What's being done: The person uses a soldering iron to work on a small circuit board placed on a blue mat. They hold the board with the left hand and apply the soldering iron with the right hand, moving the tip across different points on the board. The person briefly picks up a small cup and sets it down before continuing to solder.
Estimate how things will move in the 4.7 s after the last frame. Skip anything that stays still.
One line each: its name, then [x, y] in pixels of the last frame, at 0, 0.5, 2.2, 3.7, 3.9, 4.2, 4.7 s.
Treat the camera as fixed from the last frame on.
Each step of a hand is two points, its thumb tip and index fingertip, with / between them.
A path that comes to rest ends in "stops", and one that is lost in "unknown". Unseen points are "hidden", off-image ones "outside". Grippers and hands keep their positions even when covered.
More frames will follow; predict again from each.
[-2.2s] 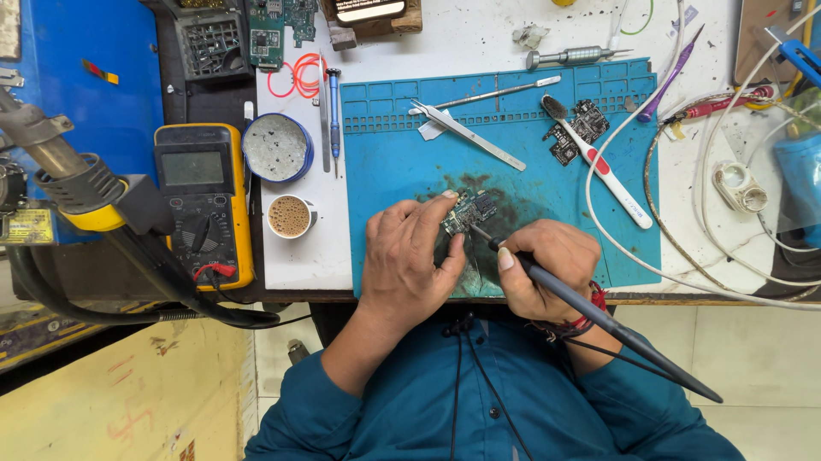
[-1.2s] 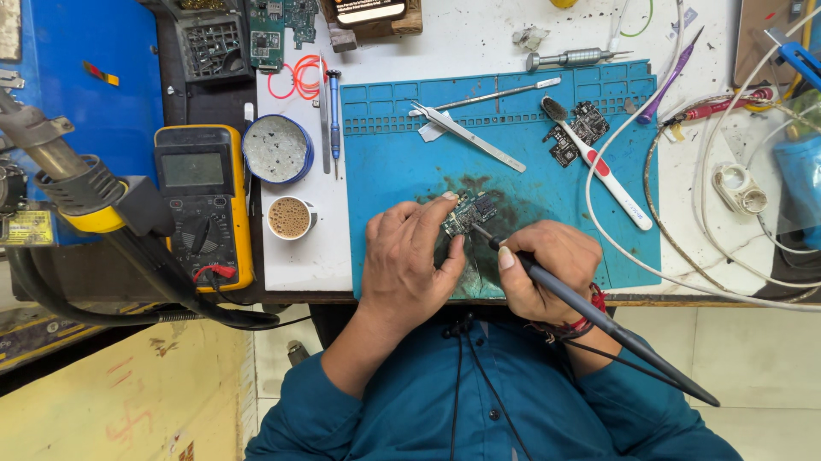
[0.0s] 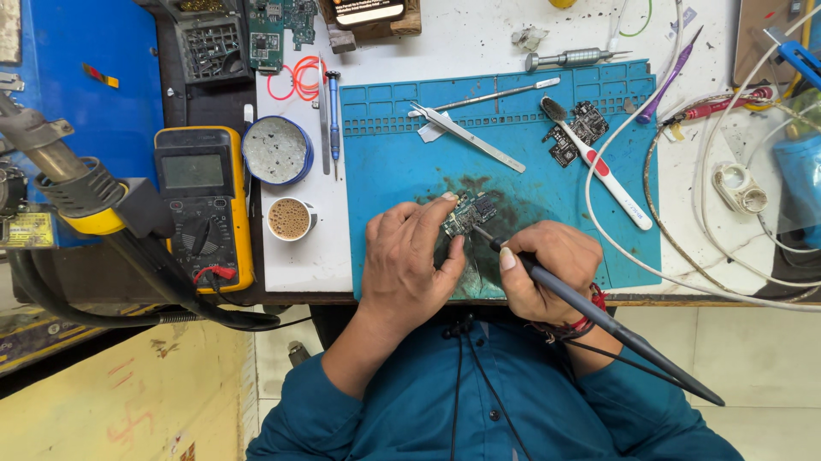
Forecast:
black soldering iron: [577, 302] [576, 302] [576, 302] hidden outside [629, 197] [582, 257]
small green circuit board: [468, 213] [468, 213] [467, 214] [499, 197] [501, 193] [491, 184] [477, 197]
left hand: [460, 240]/[450, 197] [459, 240]/[451, 197] [458, 241]/[448, 196] [486, 226]/[484, 179] [484, 221]/[486, 177] [488, 208]/[480, 166] [468, 220]/[464, 182]

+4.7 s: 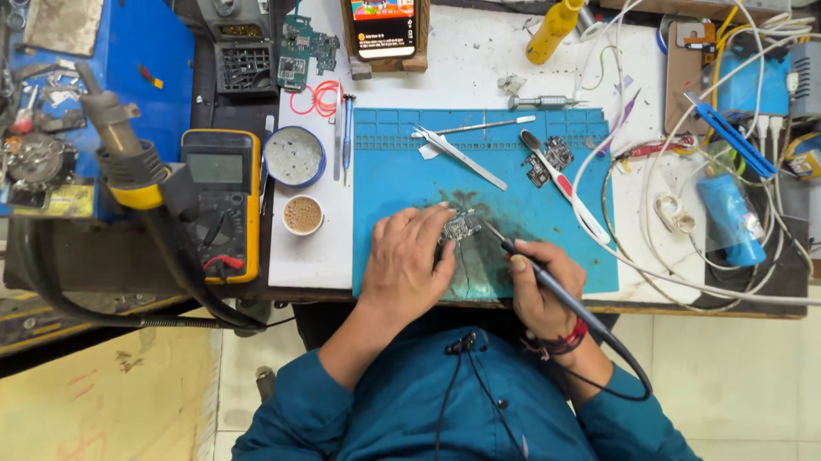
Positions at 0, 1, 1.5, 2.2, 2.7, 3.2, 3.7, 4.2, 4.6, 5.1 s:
black soldering iron: [552, 284] [540, 330] [542, 343] [543, 345] [540, 343] [536, 241] [538, 229] [581, 171] [581, 175] [544, 187]
small green circuit board: [460, 225] [450, 239] [453, 243] [453, 243] [454, 242] [450, 232] [466, 161] stops
silver tweezers: [462, 158] [462, 158] [462, 158] [462, 158] [462, 158] [462, 158] [472, 137] stops
white and red toothbrush: [563, 184] [563, 184] [563, 184] [563, 184] [563, 184] [573, 168] [589, 161] [582, 147] [586, 161] [538, 155]
black circuit board: [546, 160] [546, 160] [546, 160] [546, 160] [546, 160] [571, 147] [588, 146] [578, 151] [594, 149] [569, 169]
left hand: [451, 246]/[450, 211] [447, 281]/[450, 259] [452, 293]/[457, 267] [451, 292]/[456, 270] [450, 289]/[457, 266] [446, 274]/[456, 249] [481, 219]/[476, 171] [434, 291]/[437, 271] [437, 288]/[439, 275] [453, 291]/[459, 269]
right hand: [518, 253]/[521, 240] [493, 288]/[502, 281] [488, 296]/[498, 288] [488, 298]/[497, 290] [488, 292]/[496, 285] [516, 202]/[536, 178] [522, 196]/[541, 169] [590, 149]/[609, 126] [567, 162]/[604, 138] [540, 160]/[559, 139]

